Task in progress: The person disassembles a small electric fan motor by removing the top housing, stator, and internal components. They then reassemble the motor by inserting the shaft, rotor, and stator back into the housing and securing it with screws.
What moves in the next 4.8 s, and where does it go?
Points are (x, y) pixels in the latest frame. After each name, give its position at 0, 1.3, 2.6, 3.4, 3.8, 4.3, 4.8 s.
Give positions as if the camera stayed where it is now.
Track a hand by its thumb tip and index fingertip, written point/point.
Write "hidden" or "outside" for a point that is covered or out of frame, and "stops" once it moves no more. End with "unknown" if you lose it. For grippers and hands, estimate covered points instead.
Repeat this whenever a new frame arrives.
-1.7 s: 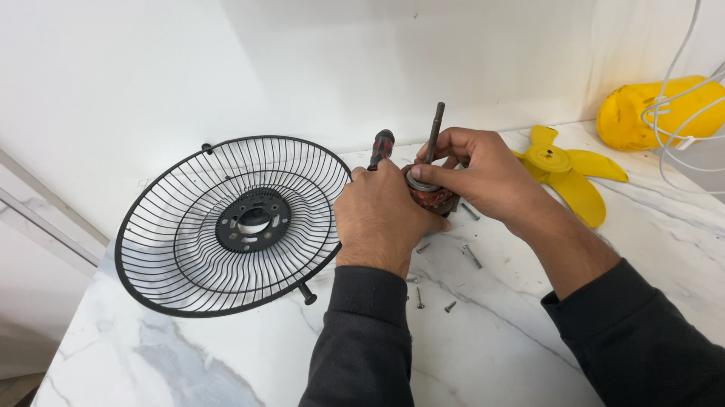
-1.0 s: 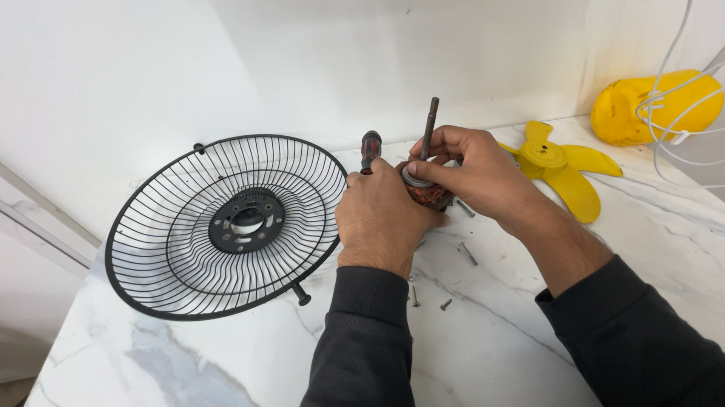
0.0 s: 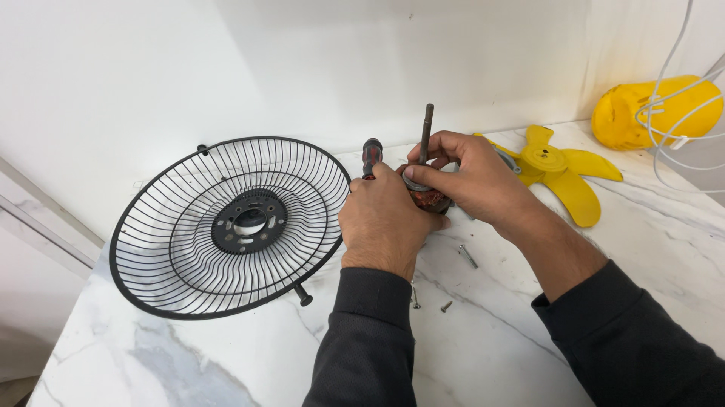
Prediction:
red and black screwdriver: (372, 158) (371, 163) (369, 163) (376, 159) (378, 153) (378, 151) (383, 146)
silver motor housing cover: (509, 163) (478, 172) (492, 78) (470, 80) (436, 115) (432, 156) (427, 177)
left hand: (451, 225)/(388, 186) (451, 230)/(382, 188) (450, 231)/(378, 186) (451, 228)/(388, 186) (454, 216)/(395, 182) (461, 209)/(394, 177) (456, 217)/(386, 165)
right hand: (406, 172)/(411, 164) (490, 177)/(496, 162) (514, 104)/(521, 81) (484, 106)/(511, 62) (462, 139)/(471, 111) (470, 178)/(463, 158) (448, 200)/(441, 147)

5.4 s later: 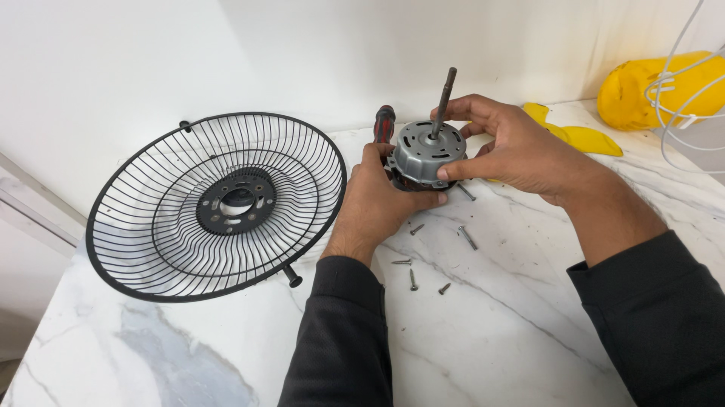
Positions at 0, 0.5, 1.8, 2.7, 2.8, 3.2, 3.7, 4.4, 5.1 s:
left hand: (448, 201)/(391, 151) (452, 203)/(391, 154) (453, 200)/(390, 156) (441, 199)/(382, 153) (443, 202)/(383, 152) (433, 198)/(382, 148) (430, 195)/(387, 149) (436, 194)/(387, 151) (437, 194)/(391, 157)
right hand: (440, 180)/(433, 120) (429, 183)/(427, 119) (427, 169)/(437, 135) (457, 133)/(443, 131) (457, 132)/(443, 133) (453, 140)/(444, 137) (443, 149)/(438, 126) (445, 149)/(443, 134) (443, 151)/(445, 133)

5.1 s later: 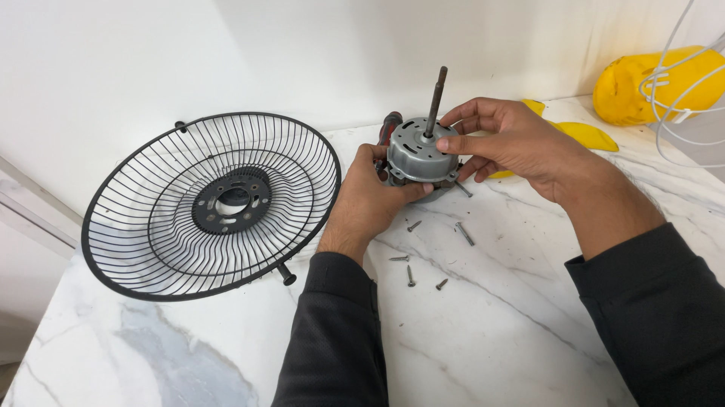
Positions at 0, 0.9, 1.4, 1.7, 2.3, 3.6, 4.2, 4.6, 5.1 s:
red and black screwdriver: (389, 129) (390, 126) (393, 129) (391, 129) (394, 129) (397, 135) (394, 135) (383, 126) (373, 71)
left hand: (434, 190)/(389, 154) (432, 192)/(391, 144) (433, 198)/(394, 142) (436, 199)/(394, 143) (437, 202)/(395, 143) (441, 206)/(395, 149) (442, 206)/(392, 149) (450, 186)/(378, 126) (359, 101)/(364, 88)
right hand: (440, 148)/(442, 130) (437, 166)/(434, 135) (436, 181)/(434, 132) (438, 183)/(433, 134) (442, 185)/(437, 136) (431, 184)/(428, 123) (429, 186)/(426, 123) (435, 182)/(429, 115) (467, 104)/(450, 94)

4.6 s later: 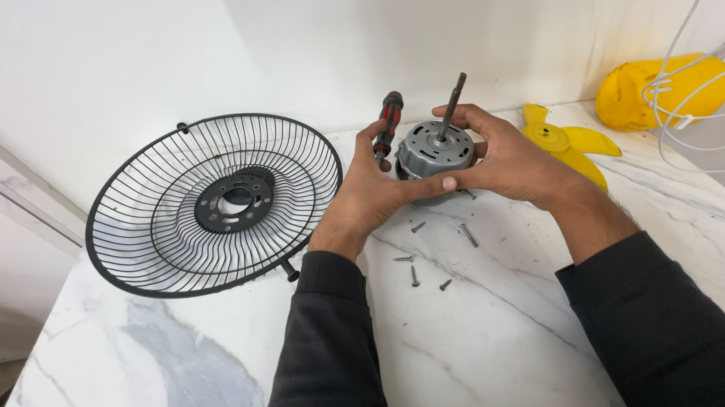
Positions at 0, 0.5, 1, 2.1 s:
red and black screwdriver: (387, 127) (378, 72) (441, 28) (553, 71)
left hand: (453, 187)/(382, 127) (364, 101)/(368, 88) (418, 85)/(419, 30) (408, 248)/(401, 226)
right hand: (438, 183)/(433, 117) (471, 106)/(454, 96) (541, 27)/(496, 20) (535, 40)/(510, 39)

